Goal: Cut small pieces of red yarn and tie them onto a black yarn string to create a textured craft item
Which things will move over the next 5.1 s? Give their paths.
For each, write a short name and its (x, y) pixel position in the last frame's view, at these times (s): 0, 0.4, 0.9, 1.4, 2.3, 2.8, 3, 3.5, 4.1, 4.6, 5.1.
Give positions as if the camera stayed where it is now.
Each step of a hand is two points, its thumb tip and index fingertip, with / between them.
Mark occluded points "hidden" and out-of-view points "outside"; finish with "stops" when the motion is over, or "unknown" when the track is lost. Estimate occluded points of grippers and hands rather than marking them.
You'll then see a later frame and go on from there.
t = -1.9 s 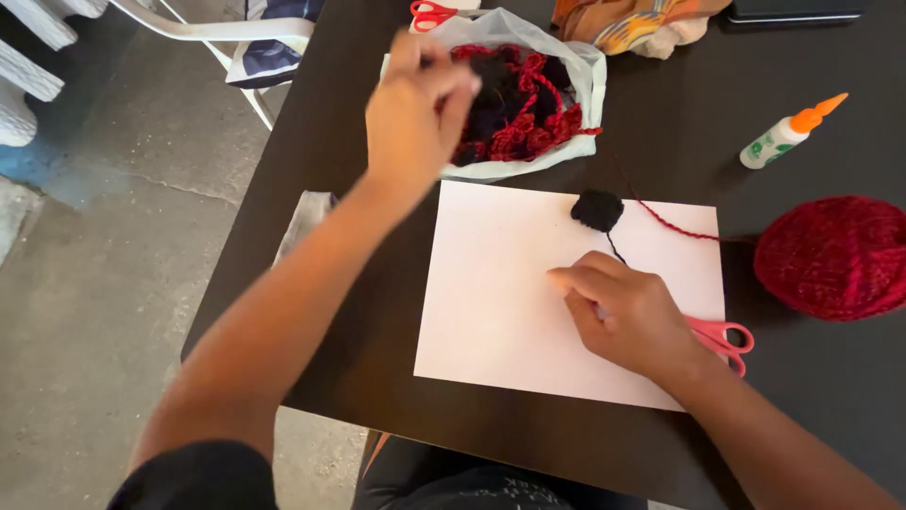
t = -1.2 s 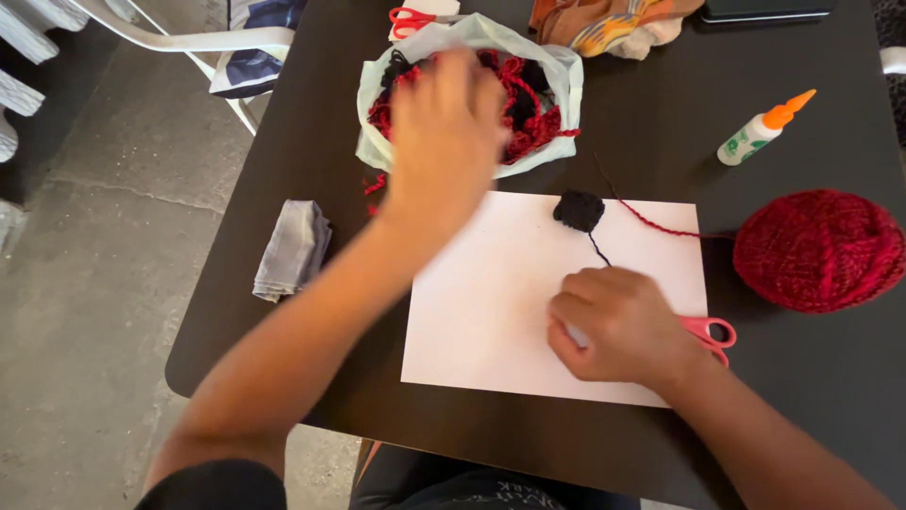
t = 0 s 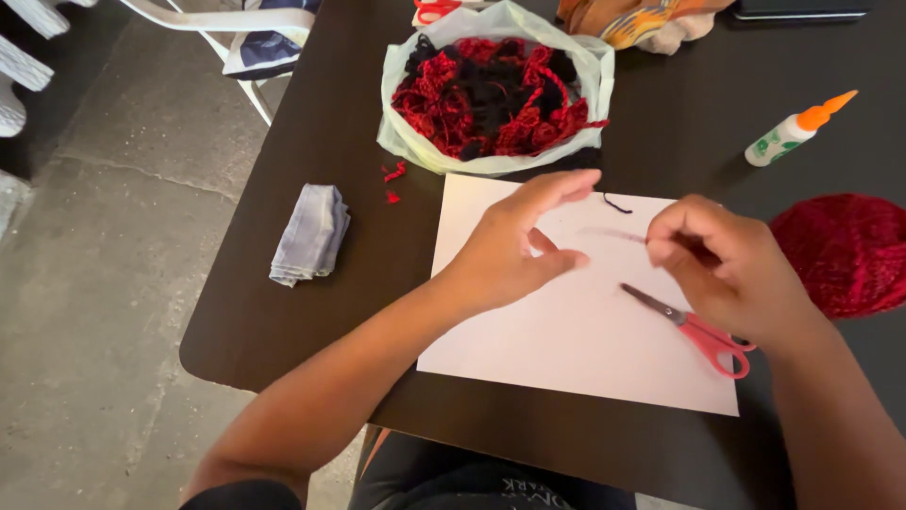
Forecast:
length of red yarn: (630, 237) (621, 247) (606, 259) (604, 259) (539, 249) (610, 260) (624, 252) (631, 227) (630, 222) (625, 231) (572, 260)
left hand: (584, 260)/(596, 174) (582, 261)/(600, 221) (573, 268)/(596, 260) (567, 301)/(590, 279) (555, 199)/(557, 143) (588, 270)/(629, 251) (579, 271)/(619, 266) (573, 270)/(593, 280) (561, 281)/(583, 285) (569, 311)/(603, 293) (570, 245)/(595, 214)
right hand: (662, 244)/(659, 259) (655, 253)/(655, 270) (651, 261)/(644, 276) (648, 245)/(643, 256) (582, 284)/(547, 279) (668, 230)/(647, 225) (720, 210)/(697, 205) (741, 194)/(717, 190) (762, 171)/(748, 185) (728, 183)/(700, 193) (610, 266)/(581, 267)

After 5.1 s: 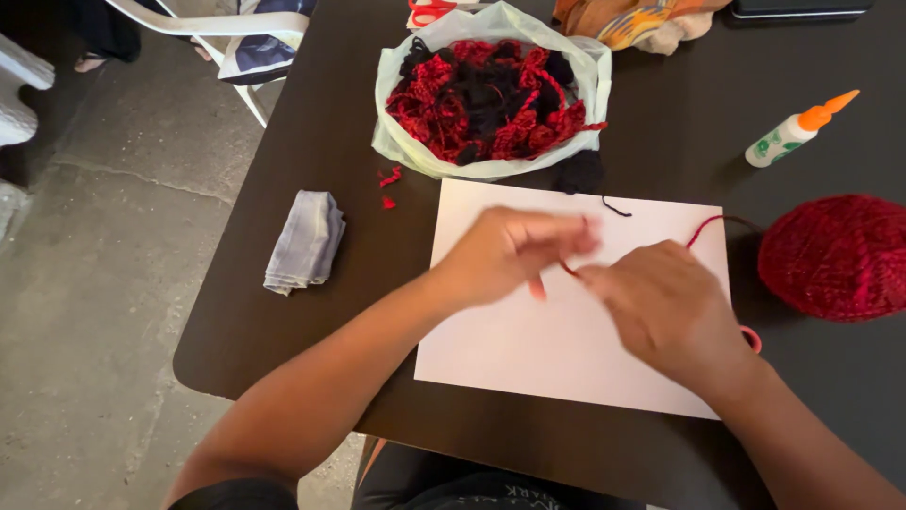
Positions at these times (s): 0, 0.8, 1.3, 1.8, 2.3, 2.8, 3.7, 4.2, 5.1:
length of red yarn: (571, 268) (550, 190) (603, 286) (537, 184) (598, 272) (594, 285) (610, 291) (566, 199) (560, 198)
left hand: (568, 252)/(594, 221) (543, 203)/(555, 138) (574, 295)/(629, 281) (531, 190)/(538, 126) (583, 300)/(631, 251) (561, 288)/(615, 291) (598, 307)/(637, 304) (573, 219)/(592, 216) (563, 199)/(586, 171)
right hand: (609, 274)/(580, 275) (588, 283)/(590, 278) (662, 244)/(647, 252) (573, 288)/(586, 290) (595, 273)/(594, 259) (640, 266)/(630, 264) (665, 238)/(654, 235) (581, 303)/(592, 302) (585, 292)/(574, 289)

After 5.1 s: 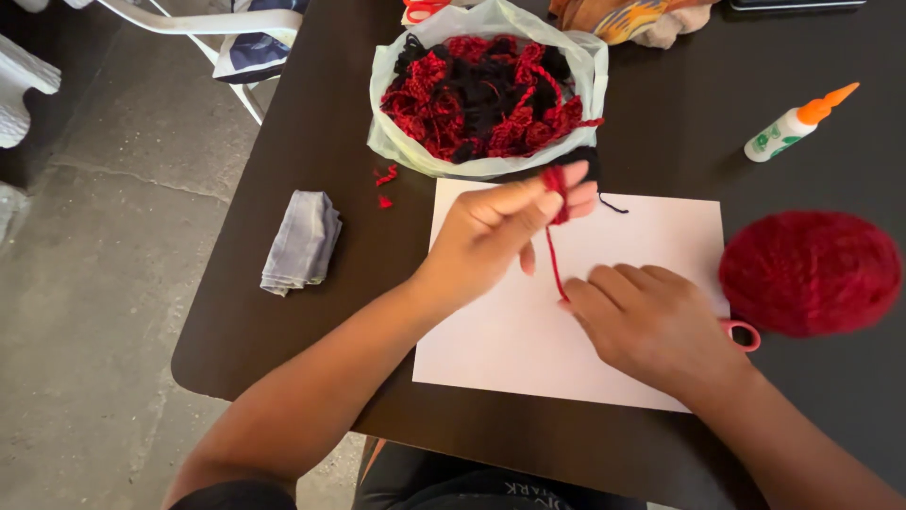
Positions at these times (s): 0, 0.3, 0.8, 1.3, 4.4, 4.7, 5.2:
pink-handled scissors: (740, 334) (740, 334) (683, 324) (665, 319) (691, 333) stops
length of red yarn: (556, 195) (601, 280) (553, 224) (554, 232) (518, 197) (520, 199) (529, 213)
left hand: (558, 197)/(582, 168) (595, 287)/(608, 301) (546, 206)/(556, 240) (547, 207)/(551, 245) (506, 172)/(526, 206) (508, 181)/(520, 214) (516, 192)/(526, 233)
right hand: (582, 290)/(571, 287) (648, 235)/(643, 228) (736, 363)/(741, 372) (693, 315)/(667, 304) unknown

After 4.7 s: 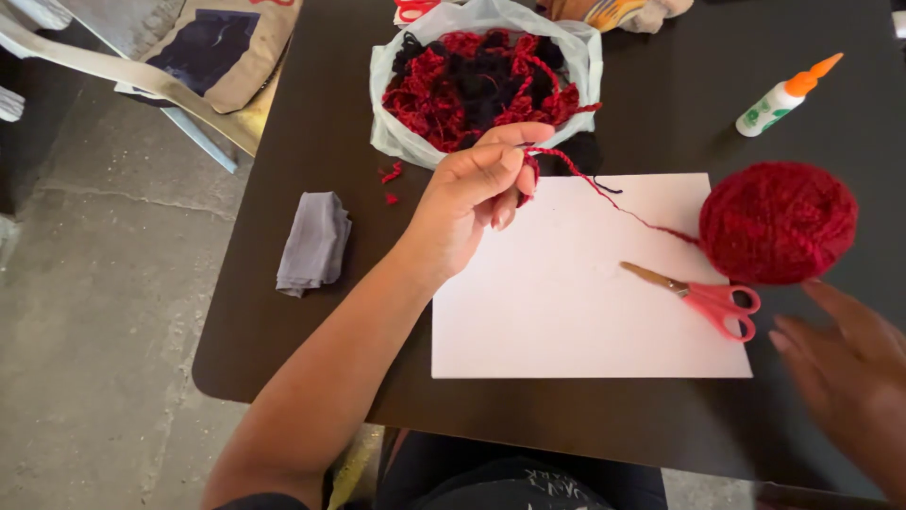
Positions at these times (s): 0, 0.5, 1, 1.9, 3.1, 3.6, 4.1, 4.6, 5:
pink-handled scissors: (698, 295) (699, 301) (629, 331) (624, 282) (697, 322) stops
length of red yarn: (528, 176) (539, 187) (554, 204) (581, 234) (522, 152) (536, 171) (574, 210) (544, 177) (539, 172)
left hand: (516, 159)/(529, 190) (526, 168)/(537, 206) (541, 190)/(551, 229) (577, 234)/(586, 257) (509, 153)/(534, 175) (522, 170)/(537, 207) (563, 203)/(571, 236) (528, 167)/(551, 191) (526, 164)/(549, 186)
right hand: (781, 341)/(785, 326) (740, 326)/(745, 307) (654, 388)/(600, 391) (655, 337)/(602, 367) (634, 247)/(638, 206) (692, 197)/(690, 156) (621, 170)/(591, 142) (613, 150)/(543, 160) (585, 182)/(566, 216)

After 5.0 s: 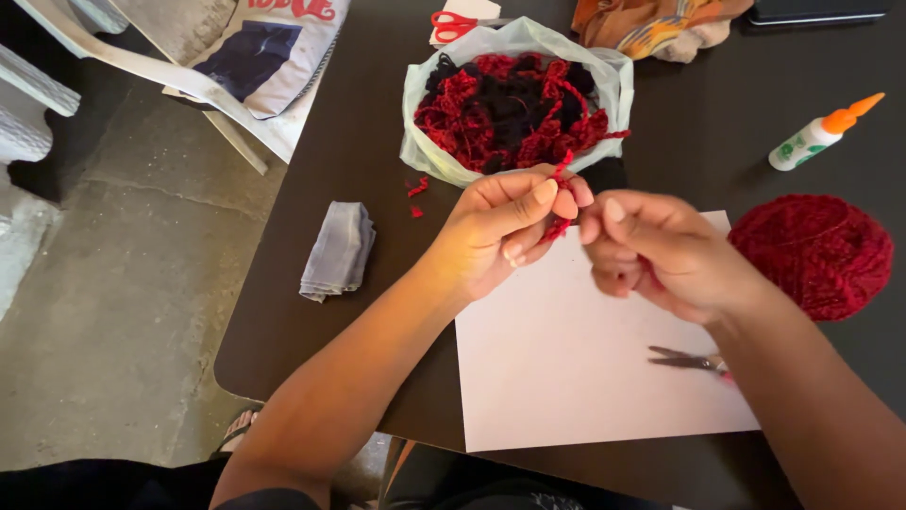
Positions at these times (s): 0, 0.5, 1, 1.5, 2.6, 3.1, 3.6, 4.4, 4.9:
length of red yarn: (561, 198) (567, 205) (597, 234) (598, 238) (599, 224) (597, 225) (581, 222) (572, 210) (603, 274)
left hand: (548, 190)/(571, 212) (559, 195)/(577, 217) (592, 223)/(611, 245) (587, 219)/(604, 246) (575, 204)/(593, 228) (578, 206)/(593, 227) (573, 203)/(583, 231) (563, 192)/(573, 218) (615, 276)/(606, 295)
right hand: (606, 209)/(586, 242) (641, 197)/(628, 200) (594, 231)/(596, 251) (609, 207)/(598, 250) (580, 260)/(603, 192) (579, 259)/(601, 186) (644, 199)/(585, 199) (663, 197)/(660, 221) (696, 165)/(702, 196)

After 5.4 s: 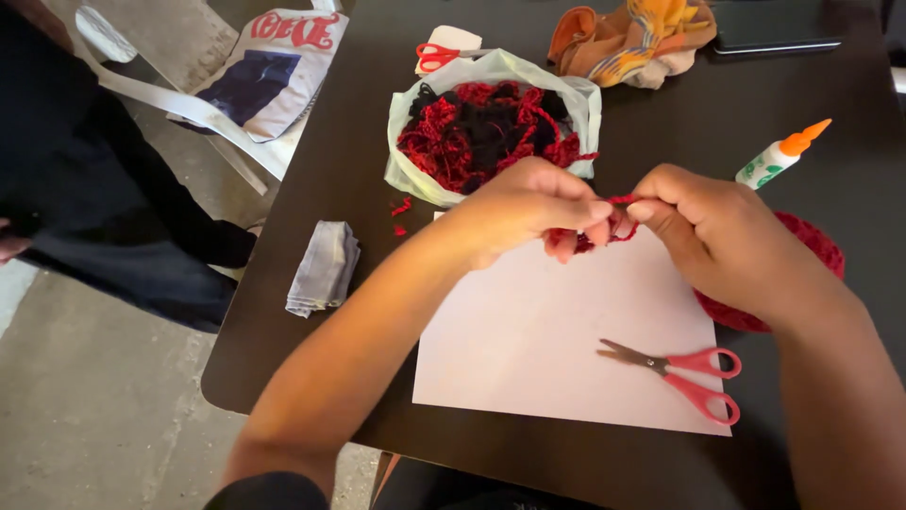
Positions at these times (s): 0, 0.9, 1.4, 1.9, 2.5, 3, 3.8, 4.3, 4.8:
length of red yarn: (583, 231) (534, 173) (548, 175) (586, 186) (602, 191) (632, 221) (639, 200) (651, 196) (636, 190)
left hand: (607, 203)/(604, 234) (543, 144)/(554, 172) (558, 147)/(571, 173) (590, 175)/(597, 206) (613, 161)/(635, 181) (646, 192)/(666, 224) (636, 172)/(664, 191) (637, 162)/(667, 184) (622, 151)/(653, 169)
right hand: (645, 206)/(646, 226) (692, 226)/(661, 169) (651, 194)/(638, 186) (733, 151)/(695, 178) (651, 176)/(642, 189) (628, 204)/(650, 175) (606, 204)/(664, 177) (633, 193)/(684, 190) (657, 193)/(673, 192)

